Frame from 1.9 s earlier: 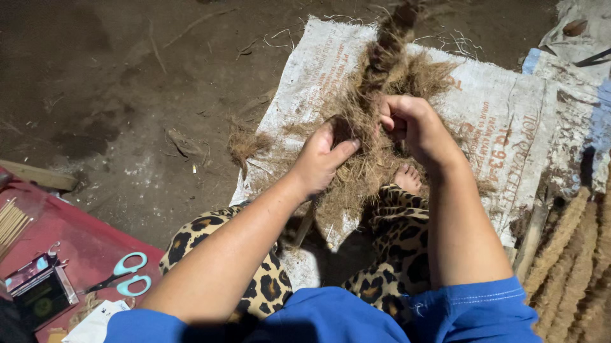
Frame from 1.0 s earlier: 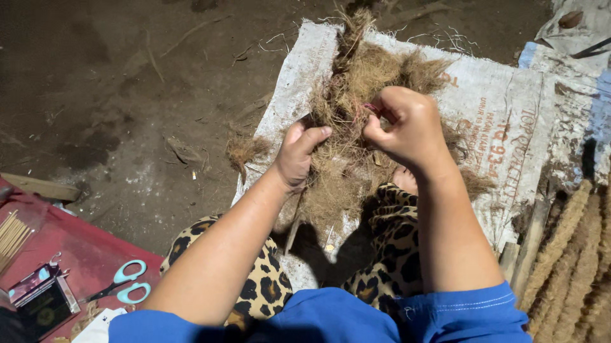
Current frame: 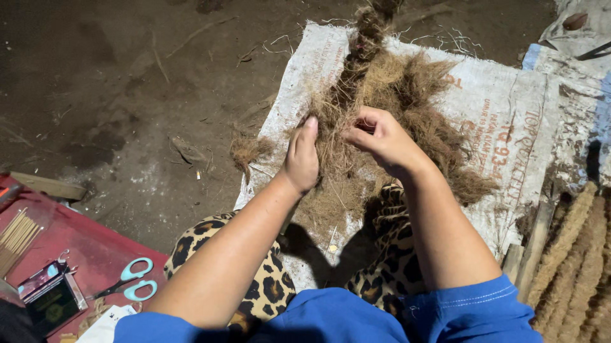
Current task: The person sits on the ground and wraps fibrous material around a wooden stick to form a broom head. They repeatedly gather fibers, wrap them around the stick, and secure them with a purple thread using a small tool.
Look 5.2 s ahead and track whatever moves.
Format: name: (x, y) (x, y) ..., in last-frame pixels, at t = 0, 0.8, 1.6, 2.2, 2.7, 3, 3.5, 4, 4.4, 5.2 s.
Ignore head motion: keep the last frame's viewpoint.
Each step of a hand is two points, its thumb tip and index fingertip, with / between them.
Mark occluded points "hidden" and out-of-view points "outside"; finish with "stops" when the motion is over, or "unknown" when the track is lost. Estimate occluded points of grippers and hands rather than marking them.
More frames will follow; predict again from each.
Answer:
wooden stick wrapped in brown fiber: (337, 112) (343, 119) (326, 119) (330, 114) (341, 106) (340, 108) (330, 108) (345, 100) (365, 109) (352, 124)
purple thread spool: hidden hidden (382, 120) (354, 123) hidden hidden hidden (383, 115) hidden hidden
left hand: (312, 124)/(333, 139) (323, 128)/(322, 126) (329, 125)/(327, 133) (339, 125)/(331, 116) (336, 128)/(320, 110) (330, 144)/(317, 112) (321, 124)/(312, 103) (328, 119)/(329, 109) (347, 132)/(332, 105) (355, 163)/(362, 149)
right hand: (347, 134)/(342, 126) (346, 135)/(340, 128) (332, 143)/(327, 131) (364, 117)/(380, 126) (341, 133)/(351, 137) (332, 123)/(355, 133) (334, 125)/(350, 130) (324, 109)/(348, 135) (370, 111)/(393, 125) (362, 118)/(373, 132)

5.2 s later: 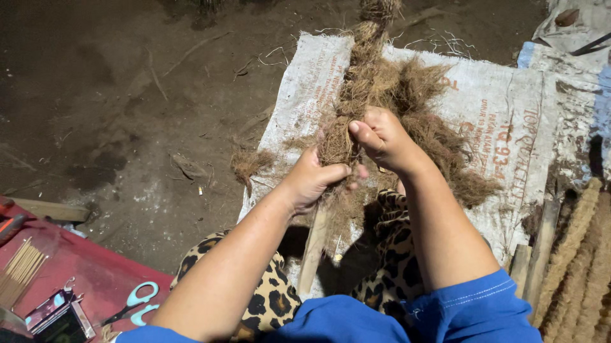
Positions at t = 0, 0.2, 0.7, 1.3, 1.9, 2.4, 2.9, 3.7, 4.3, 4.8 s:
wooden stick wrapped in brown fiber: (344, 131) (346, 132) (341, 131) (320, 122) (339, 110) (331, 129) (326, 136) (321, 135) (316, 132) (316, 129)
left hand: (348, 169)/(355, 156) (330, 149)/(354, 157) (346, 151)/(347, 153) (332, 131)/(333, 129) (333, 151)/(309, 112) (286, 108)/(328, 114) (337, 145)/(329, 149) (336, 151)/(329, 167) (334, 142)/(325, 157) (334, 141)/(332, 135)
right hand: (353, 125)/(365, 138) (356, 124)/(373, 142) (363, 116)/(372, 126) (354, 131)/(366, 139) (332, 129)/(351, 143) (337, 139)/(364, 143) (338, 153)/(359, 154) (364, 136)/(371, 134) (361, 125)/(367, 140) (345, 131)/(354, 130)

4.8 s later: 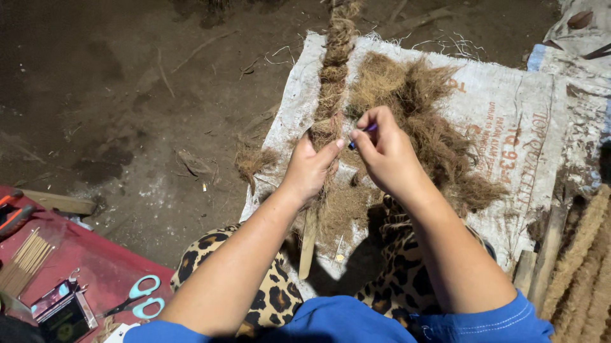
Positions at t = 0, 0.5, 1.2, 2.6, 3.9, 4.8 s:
wooden stick wrapped in brown fiber: (325, 129) (336, 120) (337, 120) (327, 133) (349, 115) (333, 125)
purple thread spool: (361, 136) (368, 134) hidden (353, 147) hidden (351, 144)
left hand: (342, 142)/(341, 136) (331, 143)/(323, 128) (333, 145)/(322, 126) (337, 147)/(337, 144) (333, 147)/(328, 104) (337, 134)/(324, 119)
right hand: (354, 132)/(363, 131) (324, 152)/(335, 156) (345, 116)/(357, 134) (364, 134)/(365, 143) (337, 135)/(355, 149) (369, 128)/(370, 128)

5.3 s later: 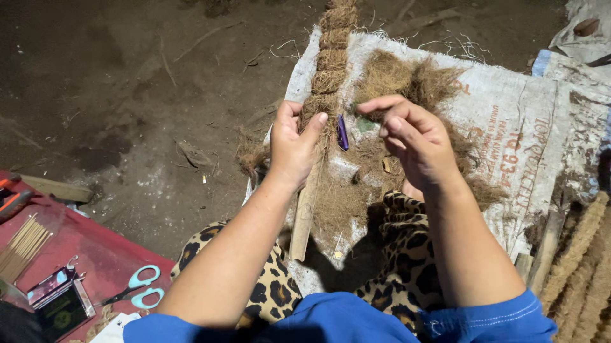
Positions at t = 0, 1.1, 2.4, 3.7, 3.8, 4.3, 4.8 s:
wooden stick wrapped in brown fiber: (322, 114) (348, 113) (357, 126) (336, 113) (336, 114) (350, 113) (367, 102)
left hand: (325, 117)/(309, 113) (342, 131)/(328, 123) (363, 151)/(362, 128) (341, 130)/(320, 107) (343, 126)/(322, 104) (353, 143)/(330, 104) (343, 132)/(352, 97)
right hand: (394, 122)/(390, 133) (347, 130)/(355, 148) (375, 127)/(376, 133) (356, 142)/(377, 157) (350, 145)/(368, 160) (325, 161)/(337, 164) (339, 142)/(354, 155)

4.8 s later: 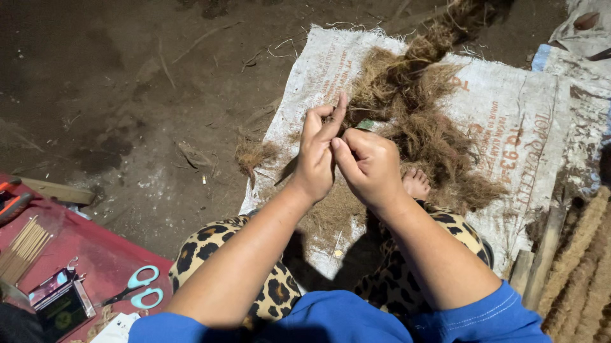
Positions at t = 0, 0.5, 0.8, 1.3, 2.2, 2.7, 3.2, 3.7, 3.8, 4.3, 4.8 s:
wooden stick wrapped in brown fiber: (361, 103) (332, 115) (338, 118) (350, 122) (335, 117) (331, 115) (343, 113) (341, 113) (341, 113) (343, 113) (338, 115)
left hand: (338, 134)/(347, 98) (341, 134)/(328, 128) (338, 134)/(329, 123) (345, 156)/(331, 115) (335, 131)/(336, 130) (333, 128)/(331, 128) (347, 135)/(339, 136) (344, 129)/(339, 122) (343, 130)/(336, 129) (344, 134)/(340, 135) (349, 132)/(338, 133)
right hand: (334, 143)/(349, 156) (347, 136)/(360, 149) (334, 139)/(349, 147) (355, 130)/(371, 146) (372, 125)/(379, 139) (390, 115)/(393, 135) (367, 116)/(366, 120) (360, 136)/(373, 143) (360, 138)/(375, 145) (380, 128)/(393, 145) (365, 139)/(377, 146)

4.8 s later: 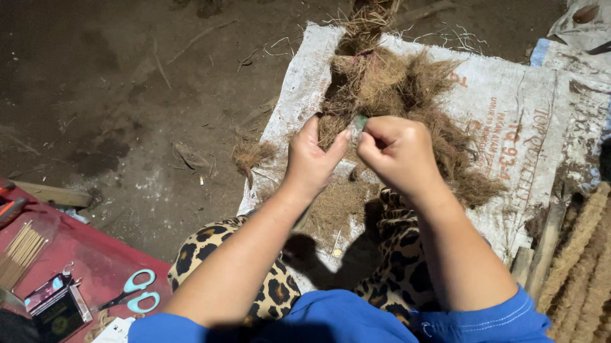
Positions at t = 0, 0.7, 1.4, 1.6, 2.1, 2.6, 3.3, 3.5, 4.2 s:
wooden stick wrapped in brown fiber: (338, 112) (361, 110) (363, 128) (356, 129) (330, 121) (350, 118) (352, 116) (352, 118) (323, 113)
left hand: (350, 130)/(339, 131) (348, 166)/(334, 114) (341, 132)/(354, 159) (331, 129)/(358, 172) (309, 115)/(341, 151) (344, 145)/(331, 127) (349, 145)/(334, 128) (337, 129)/(349, 129) (328, 122)/(328, 133)
right hand: (365, 137)/(378, 144) (350, 127)/(368, 141) (368, 141)/(386, 150) (379, 130)/(387, 132) (357, 135)/(360, 145) (351, 130)/(373, 141) (356, 126)/(375, 139) (361, 125)/(376, 135) (377, 126)/(386, 134)

